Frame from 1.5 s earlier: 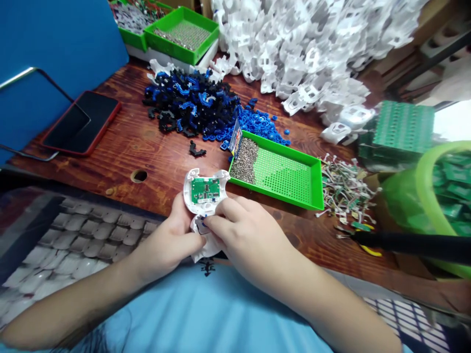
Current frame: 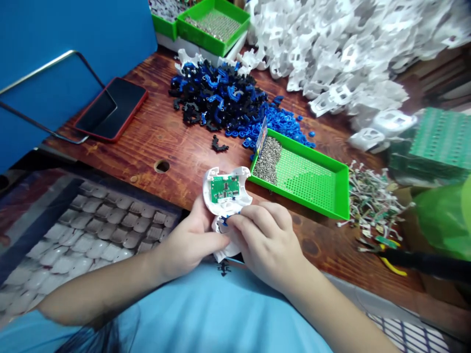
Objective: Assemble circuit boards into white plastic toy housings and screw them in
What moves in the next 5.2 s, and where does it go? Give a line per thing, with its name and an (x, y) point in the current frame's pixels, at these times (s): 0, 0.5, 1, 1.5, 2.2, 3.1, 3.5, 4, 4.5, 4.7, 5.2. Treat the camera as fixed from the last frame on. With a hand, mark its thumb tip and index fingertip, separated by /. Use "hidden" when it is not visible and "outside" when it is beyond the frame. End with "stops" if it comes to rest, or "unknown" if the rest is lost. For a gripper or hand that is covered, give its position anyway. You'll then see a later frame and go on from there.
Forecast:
white toy housing with circuit board: (225, 212) (227, 207) (228, 209) (227, 207) (196, 204) (286, 236) (281, 227) stops
small blue plastic button: (224, 220) (226, 216) (224, 218) (213, 215) (197, 212) (282, 241) (285, 235) stops
black plastic bracket: (219, 146) (219, 146) (219, 146) (219, 146) hidden (313, 232) (306, 238) (316, 245) (284, 218) (279, 220) (295, 245)
left hand: (234, 236)/(231, 190) (235, 234)/(234, 189) (242, 231)/(237, 190) (233, 219)/(231, 190) (209, 211)/(200, 187) (302, 245)/(277, 202) (288, 235)/(273, 194) (335, 252)/(326, 230) (307, 217)/(297, 192) (290, 218)/(295, 215) (314, 247)/(320, 216)
right hand: (233, 229)/(229, 217) (236, 223)/(231, 215) (235, 229)/(230, 219) (232, 229)/(226, 216) (215, 143)/(210, 145) (327, 252)/(330, 238) (328, 257)/(323, 245) (340, 277)/(358, 267) (380, 235)/(382, 237) (370, 229)/(371, 227) (416, 339)/(401, 326)

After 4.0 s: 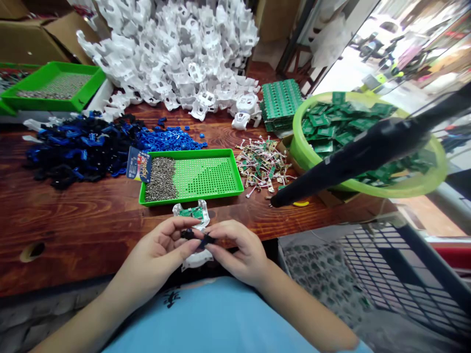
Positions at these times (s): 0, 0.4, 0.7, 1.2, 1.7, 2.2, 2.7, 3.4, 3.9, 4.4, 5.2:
black plastic bracket: (199, 237) (174, 228) (161, 236) (177, 253) (133, 263) (136, 245) (135, 247) (154, 250) (159, 251) (163, 251) (158, 249)
small green circuit board with wire: hidden hidden hidden (289, 259) (172, 249) (181, 248) (168, 242) (165, 243) (170, 244) (172, 244) (168, 240)
left hand: (200, 238)/(199, 221) (175, 221)/(171, 201) (159, 232)/(164, 226) (182, 245)/(186, 213) (154, 262)/(166, 242) (167, 255)/(179, 234) (157, 250)/(173, 230) (168, 246)/(169, 235) (169, 252)/(173, 238) (170, 251)/(174, 237) (166, 248)/(170, 234)
right hand: (211, 256)/(210, 242) (270, 190)/(274, 190) (265, 189)/(267, 187) (295, 260)/(290, 255) (185, 257)/(189, 224) (193, 252)/(191, 230) (195, 254)/(167, 244) (183, 250)/(167, 240) (185, 250)/(173, 242) (185, 251)/(176, 246) (182, 251)/(172, 239)

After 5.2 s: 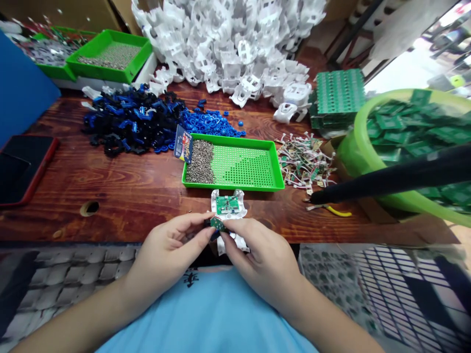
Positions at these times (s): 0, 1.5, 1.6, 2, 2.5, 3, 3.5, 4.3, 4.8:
white toy housing with circuit board: (229, 218) (229, 218) (229, 218) (229, 218) (229, 218) (229, 218) (231, 219) (226, 226) (221, 226)
small blue plastic button: (230, 229) (230, 229) (230, 229) (230, 229) (230, 229) (230, 229) (229, 227) (222, 237) hidden
black plastic bracket: (214, 230) (212, 232) (211, 229) (217, 238) (278, 210) (257, 210) (235, 229) (232, 236) (219, 240)
small green circuit board with wire: (216, 224) (213, 225) (212, 221) (215, 230) (278, 203) (257, 205) (234, 221) (232, 230) (219, 234)
left hand: (215, 231)/(219, 218) (208, 227)/(207, 219) (207, 225)/(205, 218) (220, 233)/(223, 228) (191, 234)/(196, 209) (192, 224)/(197, 235) (230, 237)/(234, 221) (229, 249)/(220, 217) (225, 251)/(219, 215)
right hand: (229, 237)/(221, 223) (219, 243)/(218, 215) (216, 246)/(219, 219) (223, 249)/(221, 226) (267, 219)/(291, 200) (251, 217)/(264, 201) (239, 239)/(239, 217) (238, 245)/(239, 223) (233, 249)/(230, 236)

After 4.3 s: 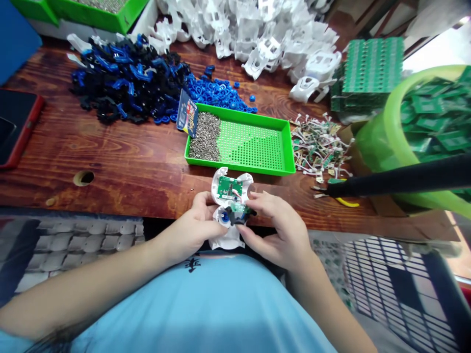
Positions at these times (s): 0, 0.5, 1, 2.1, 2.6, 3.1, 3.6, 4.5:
white toy housing with circuit board: (230, 206) (225, 206) (220, 204) (204, 195) (207, 197) (209, 200) (205, 201) (203, 200)
black plastic bracket: (238, 216) (223, 219) (222, 217) (200, 208) (204, 210) (209, 215) (204, 216) (199, 215)
small green circuit board with wire: (238, 210) (223, 213) (220, 212) (203, 206) (206, 209) (208, 209) (204, 211) (200, 210)
left hand: (234, 229)/(225, 197) (229, 231)/(224, 194) (221, 238)/(232, 189) (219, 216)/(212, 178) (219, 223)/(215, 182) (216, 214)/(219, 188) (204, 234)/(213, 189) (204, 216)/(206, 184)
right hand: (243, 226)/(247, 202) (237, 229)/(235, 215) (225, 225)/(229, 207) (210, 223)/(209, 209) (214, 221)/(209, 211) (219, 224)/(215, 206) (210, 223)/(209, 221) (206, 228)/(205, 227)

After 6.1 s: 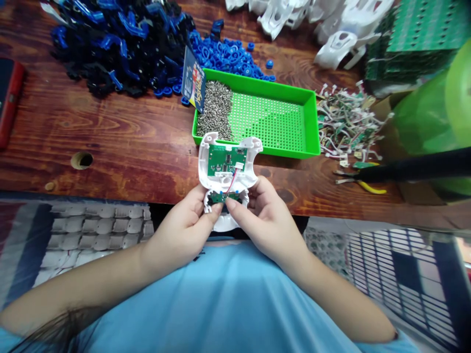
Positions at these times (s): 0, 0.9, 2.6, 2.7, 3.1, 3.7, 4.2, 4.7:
white toy housing with circuit board: (227, 184) (225, 186) (229, 194) (235, 198) (235, 191) (232, 187) stops
black plastic bracket: (224, 206) (225, 207) (231, 213) (235, 217) (238, 209) (236, 202) stops
small green circuit board with wire: (224, 198) (224, 198) (228, 204) (233, 207) (234, 201) (231, 195) stops
left hand: (230, 202)/(233, 175) (227, 205)/(231, 186) (233, 208)/(236, 192) (237, 209)/(240, 193) (243, 202)/(238, 184) (242, 196)/(237, 182) stops
right hand: (226, 202)/(231, 184) (243, 205)/(237, 198) unknown

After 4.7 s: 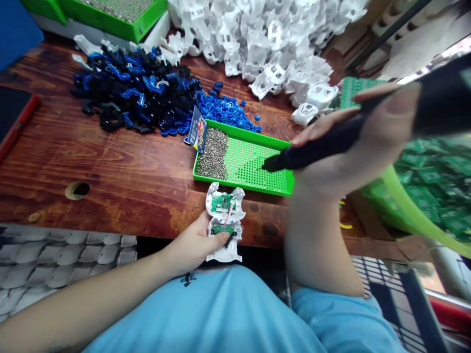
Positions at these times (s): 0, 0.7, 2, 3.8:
black electric screwdriver: (394, 118) (393, 179) (379, 189) hidden
left hand: (235, 232)/(231, 214) (233, 234)/(232, 212) (231, 239)/(232, 215) (230, 243)/(237, 214)
right hand: (378, 99)/(347, 109) (342, 172)/(316, 160) (316, 181)/(304, 177) unknown

